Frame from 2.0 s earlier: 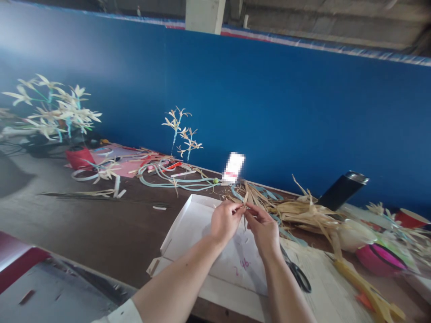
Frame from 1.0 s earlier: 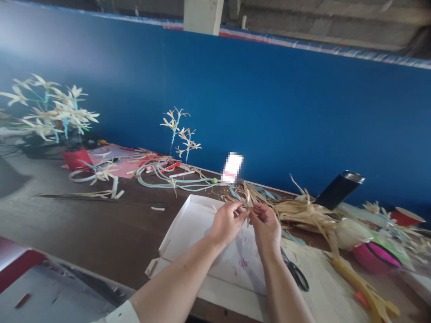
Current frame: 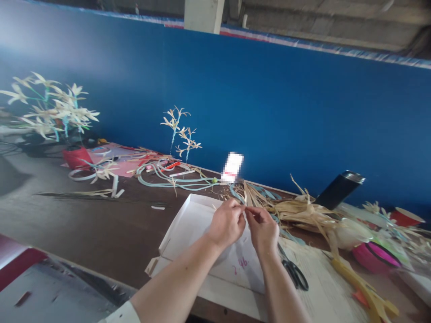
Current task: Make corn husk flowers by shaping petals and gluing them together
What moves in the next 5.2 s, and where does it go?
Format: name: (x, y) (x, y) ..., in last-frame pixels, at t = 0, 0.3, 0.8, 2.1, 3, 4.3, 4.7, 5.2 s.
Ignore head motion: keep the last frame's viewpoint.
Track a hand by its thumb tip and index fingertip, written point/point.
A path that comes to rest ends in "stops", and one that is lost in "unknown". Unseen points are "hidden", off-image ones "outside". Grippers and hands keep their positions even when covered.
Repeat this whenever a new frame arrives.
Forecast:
small corn husk flower on a thin stem: (244, 206) (245, 203) (244, 203) (236, 194) (236, 195) (242, 200) (244, 203) (244, 204)
narrow corn husk petal: hidden hidden hidden (241, 222) (237, 220) (258, 208) stops
left hand: (243, 214)/(249, 208) (243, 208)/(246, 206) (244, 206)/(245, 203) (237, 196)/(235, 197) (238, 197)/(236, 199) (243, 202)/(242, 204) (246, 205)/(245, 207) (246, 206)/(245, 206)
right hand: (248, 210)/(247, 209) (248, 209)/(247, 208) (247, 209)/(249, 208) (242, 224)/(237, 219) (243, 228)/(239, 222) (264, 209)/(263, 210) (262, 208)/(258, 207) (258, 209)/(260, 209)

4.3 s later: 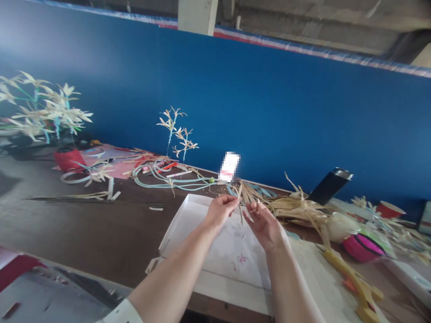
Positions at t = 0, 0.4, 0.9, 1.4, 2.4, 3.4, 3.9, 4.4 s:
small corn husk flower on a thin stem: (240, 198) (242, 201) (242, 202) (243, 202) (245, 205) (247, 207) stops
left hand: (241, 200)/(240, 202) (243, 203)/(243, 205) (243, 203)/(242, 204) (242, 204)/(242, 205) (246, 207)/(244, 207) (247, 209)/(246, 211) (248, 209)/(243, 210) (247, 209)/(246, 208)
right hand: (260, 206)/(260, 207) (258, 205)/(256, 205) (255, 206)/(257, 207) (249, 207)/(251, 206) (256, 206)/(260, 205) stops

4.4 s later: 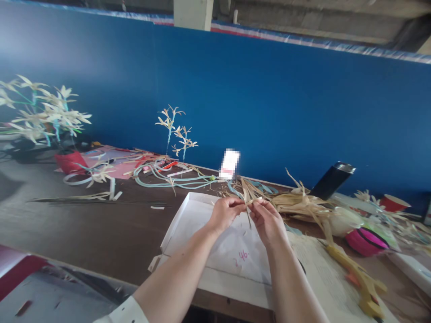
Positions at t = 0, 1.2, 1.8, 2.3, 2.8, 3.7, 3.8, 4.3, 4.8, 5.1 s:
yellow hot glue gun: (356, 270) (356, 270) (356, 270) (373, 285) (430, 281) (275, 232) stops

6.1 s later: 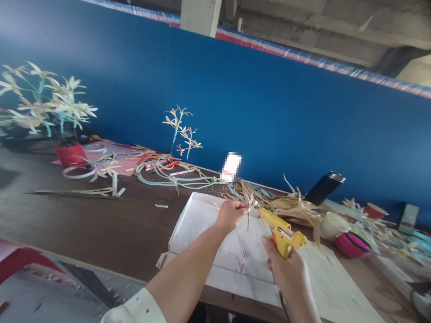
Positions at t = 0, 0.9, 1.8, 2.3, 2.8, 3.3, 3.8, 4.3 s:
yellow hot glue gun: (283, 232) (323, 250) (298, 238) (287, 233) stops
right hand: (265, 236)/(267, 242) (302, 255)/(308, 255) (278, 244)/(279, 254) (272, 239)/(273, 250) stops

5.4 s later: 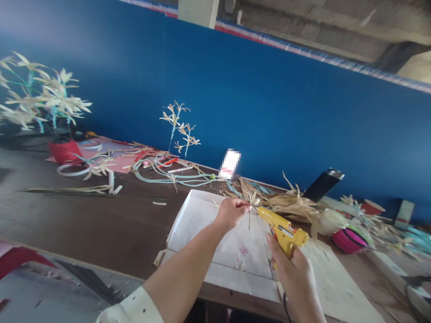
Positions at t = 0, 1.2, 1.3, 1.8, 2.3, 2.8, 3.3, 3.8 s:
small corn husk flower on a thin stem: (252, 204) (252, 205) (252, 205) (252, 207) (251, 208) (242, 198) (244, 202) (244, 201)
yellow hot glue gun: (284, 229) (338, 247) (342, 250) (339, 258) (351, 254) stops
left hand: (250, 207)/(249, 207) (251, 207)/(251, 208) (252, 207)/(251, 209) (252, 209)/(251, 210) (251, 210)/(250, 212) (241, 200)/(241, 201) (245, 204)/(245, 205) (243, 204)/(245, 205)
right hand: (268, 234)/(271, 247) (323, 249)/(325, 257) (329, 253)/(332, 261) (333, 258)/(339, 276) (320, 232)/(318, 229) (249, 199)/(247, 199) (250, 201)/(246, 203) (249, 202)/(249, 207)

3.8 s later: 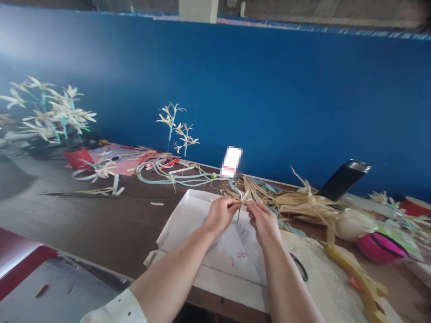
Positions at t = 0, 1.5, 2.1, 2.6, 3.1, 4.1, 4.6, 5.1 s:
left hand: (240, 204)/(243, 205) (240, 205)/(241, 208) (239, 204)/(240, 209) (237, 200)/(237, 204) (237, 200)/(239, 200) stops

